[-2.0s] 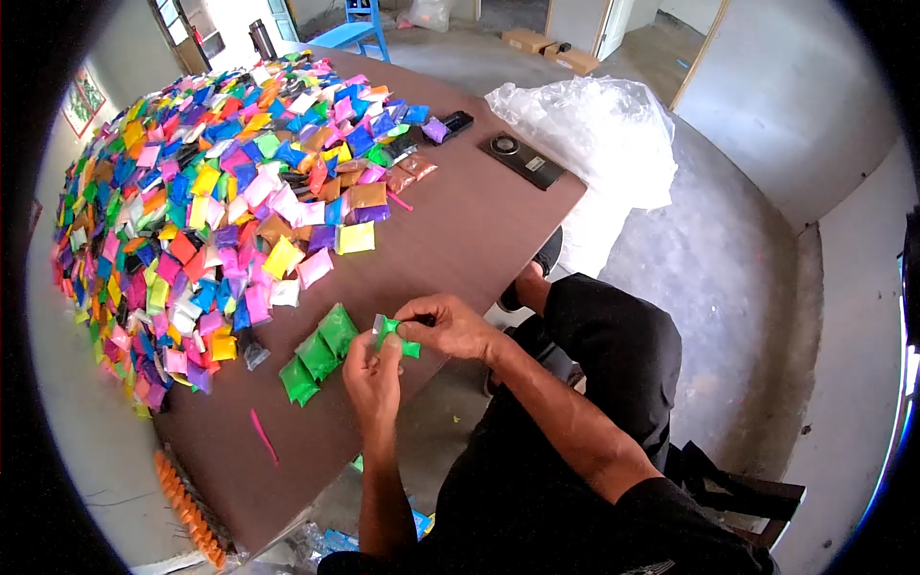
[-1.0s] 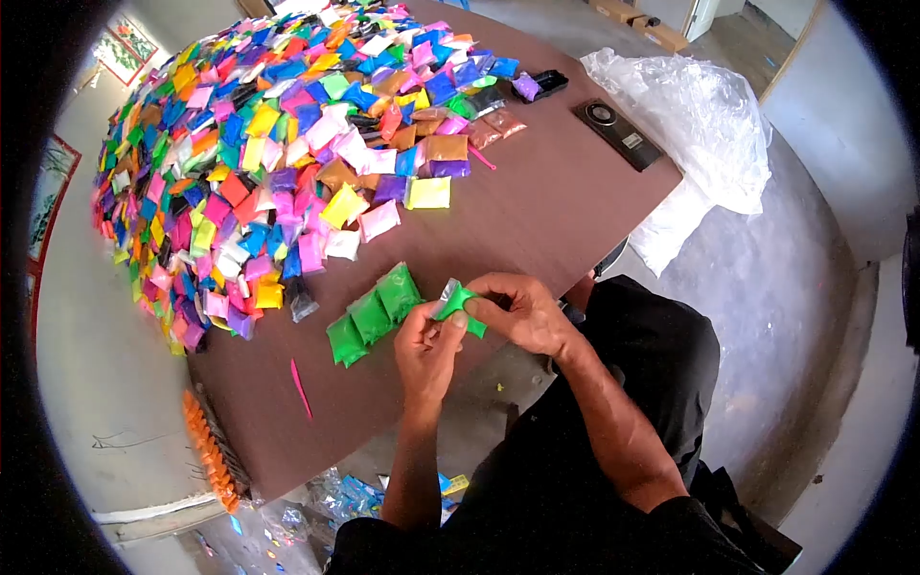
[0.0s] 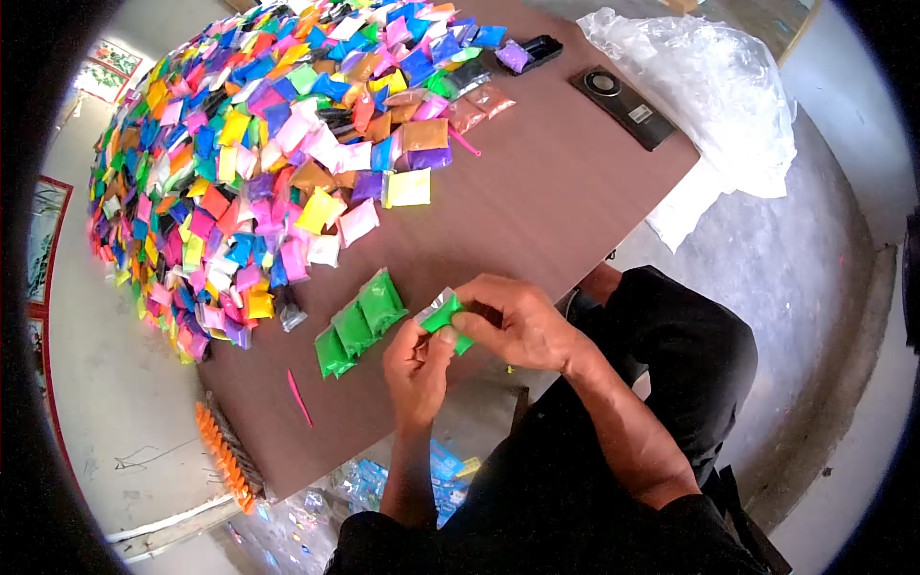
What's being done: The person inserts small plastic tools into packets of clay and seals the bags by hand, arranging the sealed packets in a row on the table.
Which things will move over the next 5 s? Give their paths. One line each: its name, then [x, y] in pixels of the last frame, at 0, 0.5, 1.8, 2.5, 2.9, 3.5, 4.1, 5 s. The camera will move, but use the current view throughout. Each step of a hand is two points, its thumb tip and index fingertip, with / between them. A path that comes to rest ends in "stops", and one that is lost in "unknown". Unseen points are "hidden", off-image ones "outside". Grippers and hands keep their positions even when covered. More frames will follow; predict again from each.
green clay packet: [447, 319] [444, 310] [452, 302] [459, 319] [454, 321] [451, 321] [477, 280] [478, 270]
left hand: [451, 331]/[448, 324] [456, 328]/[450, 329] [458, 327]/[457, 333] [451, 322]/[447, 334] [445, 324]/[442, 334] [442, 318]/[439, 316] [425, 362]/[416, 353] [290, 402]/[289, 405]
right hand: [465, 318]/[459, 304] [464, 317]/[459, 296] [468, 310]/[463, 297] [467, 315]/[460, 302] [464, 318]/[457, 305] [461, 320]/[458, 301] [493, 298]/[499, 257] [511, 312]/[480, 276]

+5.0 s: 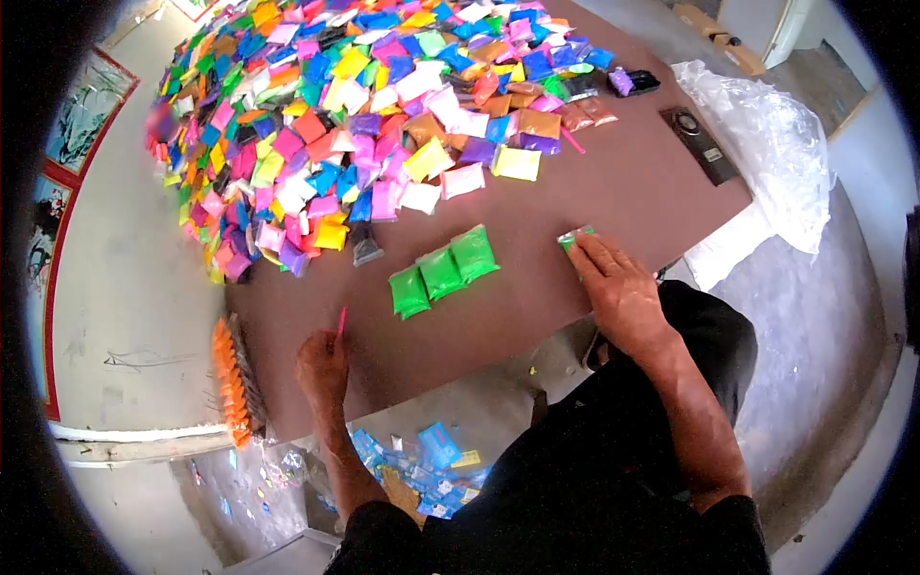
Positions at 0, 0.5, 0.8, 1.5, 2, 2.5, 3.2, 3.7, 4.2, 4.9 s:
green clay packet: [578, 241] [601, 249] [605, 249] [609, 251] [612, 252] [614, 248] [614, 257] stops
pink plastic clay tool: [341, 328] [332, 315] [310, 287] [589, 241] [590, 255] [607, 259] [592, 246] [591, 242] [595, 255] [590, 244]
left hand: [339, 336]/[335, 339] [330, 321]/[327, 329] [321, 296]/[319, 297] [589, 239]/[583, 238] [584, 258]/[579, 255] [601, 256]/[596, 254] [585, 247]/[580, 246] [585, 245]/[579, 246] [589, 256]/[582, 256] [585, 253]/[580, 253]
right hand: [596, 284]/[580, 246] [628, 291]/[607, 260] [627, 292]/[612, 262] [623, 299]/[616, 270] [626, 301]/[616, 268] [624, 302]/[619, 274] [624, 297]/[619, 273] [616, 292]/[618, 268] [618, 283]/[624, 266] [624, 282]/[631, 263]

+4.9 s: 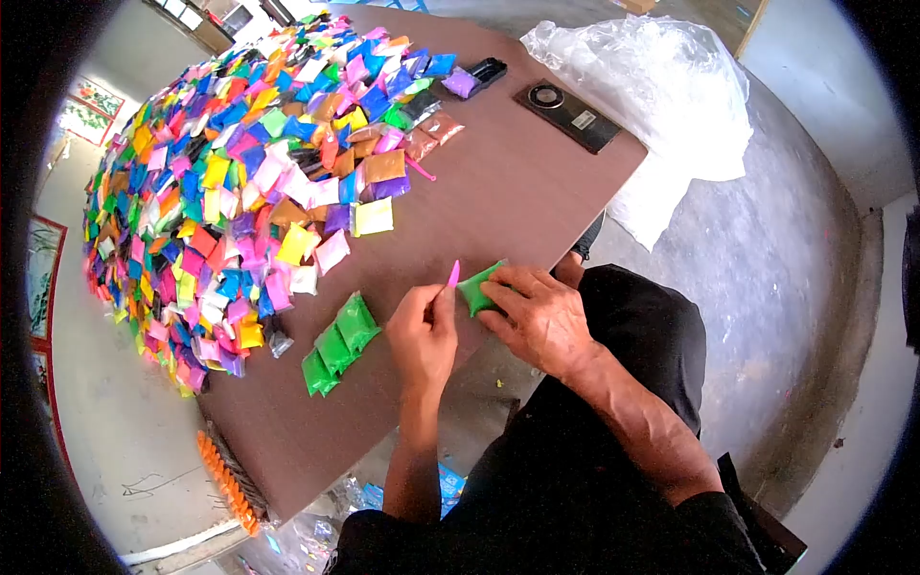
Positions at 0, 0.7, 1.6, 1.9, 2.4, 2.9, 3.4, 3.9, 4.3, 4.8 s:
green clay packet: [479, 289] [481, 287] [485, 284] [489, 283] [488, 289] [487, 290] [490, 292] [483, 289] [383, 294] [374, 296]
pink plastic clay tool: [451, 280] [467, 296] [466, 279] [482, 271] [473, 265] [478, 262] [488, 257] [366, 297] [272, 365] [279, 363]
left hand: [447, 294]/[442, 295] [460, 306]/[454, 306] [455, 289]/[450, 286] [469, 273]/[462, 271] [467, 274]/[459, 276] [465, 266]/[461, 265] [479, 260]/[472, 258] [349, 317]/[349, 315] [267, 373]/[269, 375] [267, 369]/[270, 371]
right hand: [493, 311]/[493, 290] [496, 310]/[494, 286] [516, 315]/[494, 294] [511, 314]/[495, 290] [502, 317]/[493, 292] [513, 324]/[495, 302] [518, 323]/[500, 304] [505, 322]/[490, 297] [406, 315]/[386, 301] [394, 320]/[372, 304]

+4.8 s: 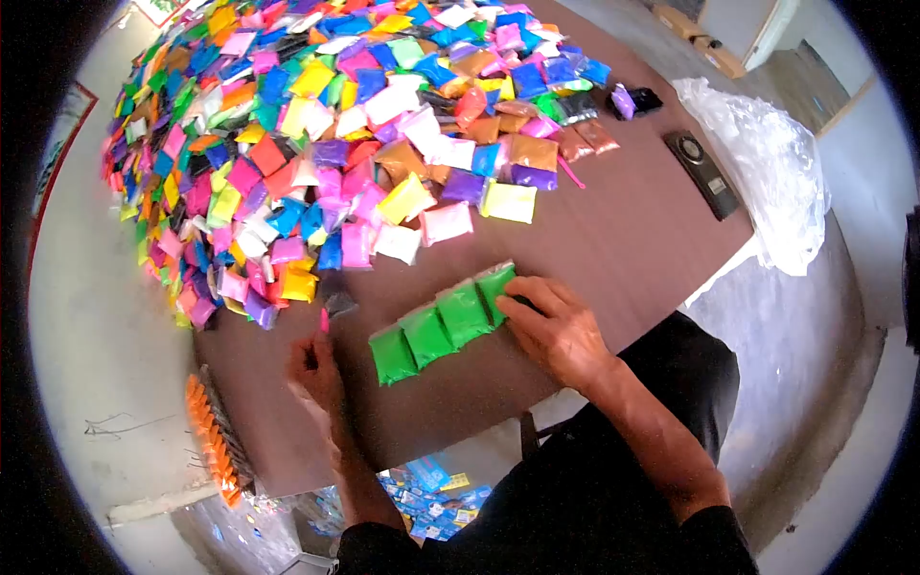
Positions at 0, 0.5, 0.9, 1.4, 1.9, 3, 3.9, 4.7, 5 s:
green clay packet: [497, 290] [497, 292] [504, 298] [509, 325] [454, 401] [422, 404] stops
pink plastic clay tool: [323, 326] [325, 324] [324, 323] [323, 321] [323, 323] [328, 343] [335, 374] stops
left hand: [318, 335]/[318, 337] [318, 336]/[319, 338] [318, 334]/[320, 337] [317, 335]/[323, 341] [316, 334]/[320, 340] [321, 352]/[318, 353] [221, 303]/[220, 303] [216, 248]/[211, 244] [212, 253]/[212, 252]
right hand: [523, 325]/[507, 302] [526, 324]/[510, 301] [526, 325]/[519, 308] [538, 353]/[527, 340] [488, 429]/[464, 417] [520, 353]/[513, 342] [512, 350]/[509, 341] [517, 345]/[509, 333] [517, 345]/[510, 332]

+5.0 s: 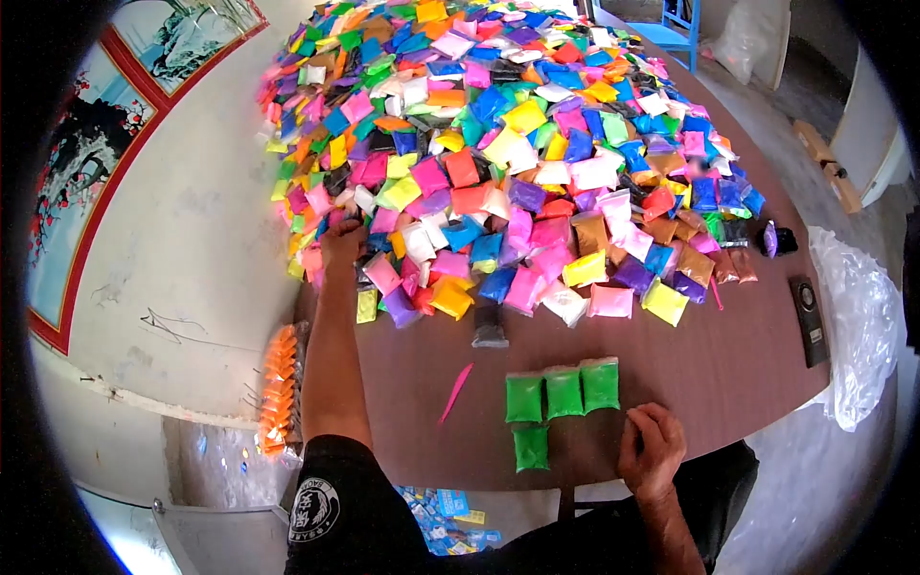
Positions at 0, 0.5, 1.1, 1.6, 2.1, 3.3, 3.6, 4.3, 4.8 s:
green clay packet: hidden hidden [430, 202] [469, 305] [680, 488] [731, 498] [727, 507] [719, 512] [706, 518]
left hand: [361, 228]/[360, 226] [393, 311]/[382, 304] [433, 217]/[426, 215] [459, 327]/[460, 290] [667, 506]/[674, 479] [730, 510]/[726, 498] [723, 517]/[718, 506] [719, 510]/[710, 502] [714, 507]/[708, 497]
right hand: [634, 425]/[636, 413] [635, 425]/[637, 416] [637, 426]/[641, 419] [637, 430]/[642, 421] [687, 489]/[690, 480] [740, 501]/[735, 486] [742, 508]/[731, 499] [732, 512]/[723, 504] [723, 509]/[716, 502]

